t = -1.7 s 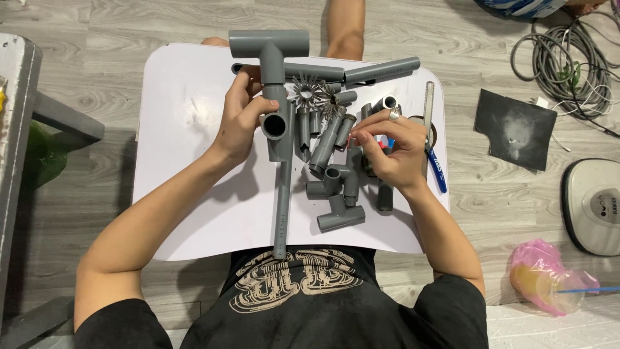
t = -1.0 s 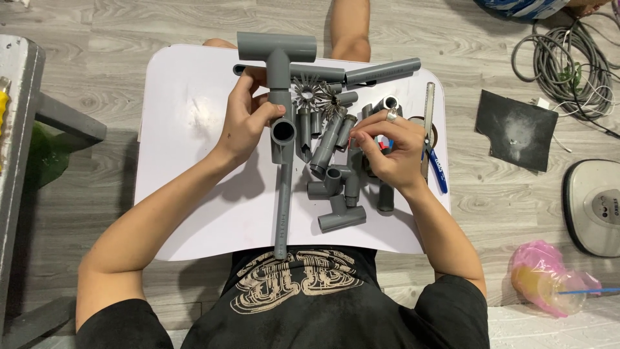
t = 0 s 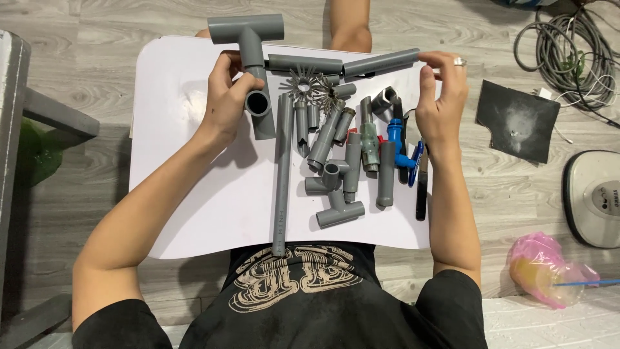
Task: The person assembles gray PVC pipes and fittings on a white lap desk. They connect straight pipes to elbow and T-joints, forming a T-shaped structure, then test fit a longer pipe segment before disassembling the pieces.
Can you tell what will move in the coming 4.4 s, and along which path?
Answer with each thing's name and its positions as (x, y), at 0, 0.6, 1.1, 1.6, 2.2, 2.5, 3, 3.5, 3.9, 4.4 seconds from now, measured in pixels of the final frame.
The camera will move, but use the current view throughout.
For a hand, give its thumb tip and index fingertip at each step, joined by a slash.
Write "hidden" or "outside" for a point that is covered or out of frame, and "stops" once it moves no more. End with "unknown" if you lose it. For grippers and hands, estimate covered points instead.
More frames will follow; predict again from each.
gray PVC double T-joint assembly: (254, 68) (248, 71) (247, 70) (253, 76) (257, 79) (258, 79) (257, 80) (231, 64) (201, 49) (204, 50)
short straight gray PVC pipe: (305, 65) (305, 65) (305, 65) (305, 65) (303, 65) (303, 66) (303, 69) (282, 65) (276, 61) (275, 62)
short straight gray PVC pipe: (382, 63) (375, 63) (377, 74) (373, 72) (371, 75) (373, 75) (376, 77) (373, 74) (368, 72) (356, 69)
left hand: (256, 82)/(255, 61) (259, 78)/(250, 60) (260, 78)/(248, 64) (267, 86)/(260, 67) (265, 94)/(263, 84) (268, 95)/(264, 86) (267, 95)/(263, 84) (246, 72)/(240, 67) (212, 48)/(209, 44) (214, 55)/(212, 39)
right hand: (425, 66)/(416, 58) (416, 67)/(388, 63) (416, 70)/(385, 83) (406, 74)/(379, 89) (408, 79)/(382, 98) (400, 74)/(377, 89) (417, 74)/(393, 78) (426, 63)/(403, 68) (433, 59)/(404, 67) (430, 58)/(396, 64)

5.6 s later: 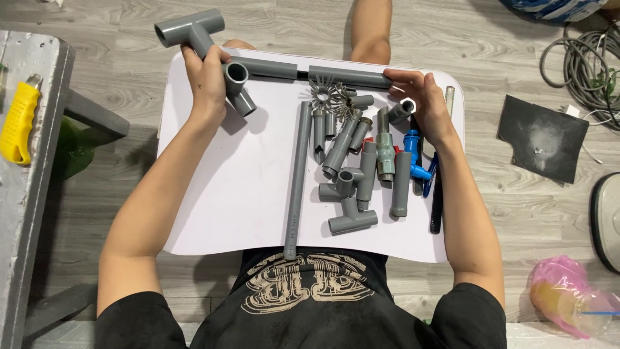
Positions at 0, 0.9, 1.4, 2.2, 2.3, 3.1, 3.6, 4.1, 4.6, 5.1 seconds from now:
gray PVC double T-joint assembly: (205, 50) (202, 50) (207, 51) (213, 54) (216, 55) (231, 62) (241, 63) stops
short straight gray PVC pipe: (262, 68) (259, 68) (261, 67) (272, 70) (275, 71) (289, 73) (300, 73) stops
short straight gray PVC pipe: (349, 78) (351, 78) (353, 77) (353, 77) (354, 77) (368, 78) (389, 77) (378, 78) stops
left hand: (222, 56)/(206, 37) (220, 60)/(197, 34) (222, 61)/(199, 34) (227, 62)/(204, 34) (228, 62)/(210, 35) (240, 66)/(236, 43) (248, 72)/(251, 51) (247, 74)/(249, 44) (246, 73)/(249, 48) (249, 75)/(252, 44)
right hand: (432, 74)/(389, 73) (439, 71)/(397, 76) (436, 72)/(402, 73) (434, 70)/(400, 75) (435, 70)/(400, 75) (453, 70)/(417, 71) (472, 69)/(438, 71) (457, 70)/(429, 74) (450, 70)/(422, 77) (443, 72)/(419, 78)

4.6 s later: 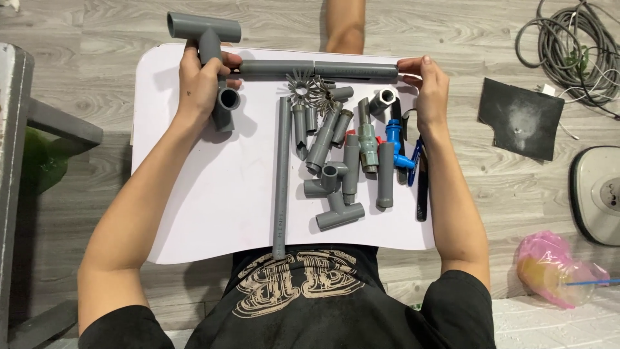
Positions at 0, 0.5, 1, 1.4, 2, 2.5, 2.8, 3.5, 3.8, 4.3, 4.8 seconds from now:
gray PVC double T-joint assembly: (211, 61) (215, 63) (213, 62) (214, 63) (214, 63) (216, 65) (219, 66) (219, 66) (216, 65) (250, 123) (249, 140)
left hand: (220, 72)/(222, 45) (223, 74)/(224, 41) (220, 71)/(220, 40) (221, 72)/(222, 38) (225, 73)/(223, 42) (226, 71)/(223, 43) (227, 71)/(225, 42) (229, 74)/(227, 42) (223, 72)/(224, 44) (268, 104)/(249, 66) (259, 126)/(243, 110)
right hand: (428, 59)/(401, 67) (421, 61)/(398, 68) (410, 65)/(394, 67) (406, 62)/(387, 70) (418, 61)/(395, 68) (411, 62)/(392, 67) (406, 64)/(388, 73) (405, 64)/(388, 70) (402, 67)/(386, 71) (406, 65)/(388, 74) (395, 76)/(390, 73)

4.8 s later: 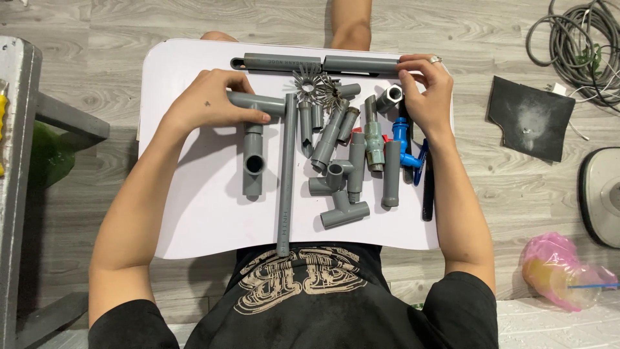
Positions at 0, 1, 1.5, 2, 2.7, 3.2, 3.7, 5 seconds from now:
short straight gray PVC pipe: (282, 63) (282, 71) (266, 60) stops
short straight gray PVC pipe: (364, 65) (365, 71) (380, 69) (387, 73) (382, 77) (386, 74) stops
left hand: (264, 122)/(248, 105) (247, 76)/(253, 65) (228, 64)/(241, 50) (233, 61)/(239, 45) (234, 67)/(239, 52) (233, 65)/(241, 51) (235, 71)/(242, 48) (239, 67)/(244, 55)
right hand: (402, 73)/(397, 70) (400, 86)/(398, 67) (420, 84)/(408, 60) (421, 87)/(407, 65) (408, 86)/(400, 68) (400, 86)/(401, 62) (408, 84)/(404, 64) (407, 88)/(401, 69)

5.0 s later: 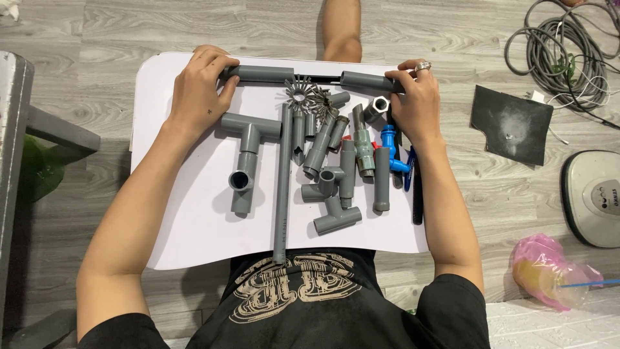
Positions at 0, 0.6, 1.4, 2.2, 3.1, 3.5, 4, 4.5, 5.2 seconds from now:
short straight gray PVC pipe: (259, 74) (250, 59) (275, 75) (277, 75) (272, 93) (265, 80) (270, 85) stops
short straight gray PVC pipe: (376, 83) (392, 63) (366, 85) (360, 86) (343, 111) (332, 135) (344, 109) (349, 102) (349, 105)
left hand: (230, 77)/(235, 66) (216, 66)/(225, 51) (238, 62)/(254, 61) (242, 69)/(255, 62) (250, 67)/(252, 74) (241, 66)/(251, 54) (251, 74)/(259, 58) (254, 79)/(260, 61) (253, 79)/(261, 61)
right hand: (395, 94)/(389, 76) (410, 81)/(410, 61) (392, 93)/(387, 83) (386, 91)/(376, 80) (361, 107)/(355, 96) (353, 123)/(348, 118) (364, 97)/(362, 92) (369, 96)/(368, 89) (364, 98)/(368, 90)

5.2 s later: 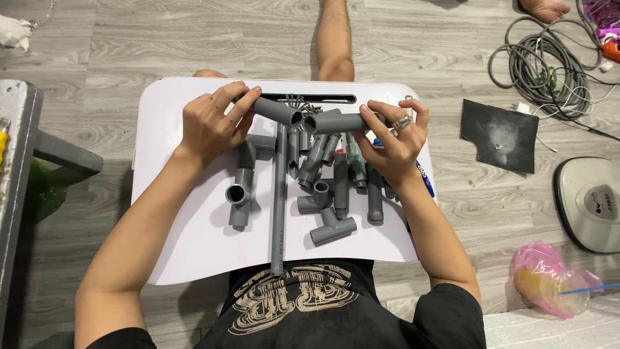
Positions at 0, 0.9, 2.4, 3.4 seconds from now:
short straight gray PVC pipe: (270, 110) (271, 112) (272, 112) (251, 75)
short straight gray PVC pipe: (341, 123) (335, 131) (333, 130) (388, 85)
left hand: (252, 102)/(260, 86) (256, 103)/(264, 86) (255, 103)/(262, 86) (222, 91)/(234, 66)
right hand: (355, 117)/(357, 109) (348, 126)/(348, 117) (351, 124)/(348, 115) (393, 97)/(404, 83)

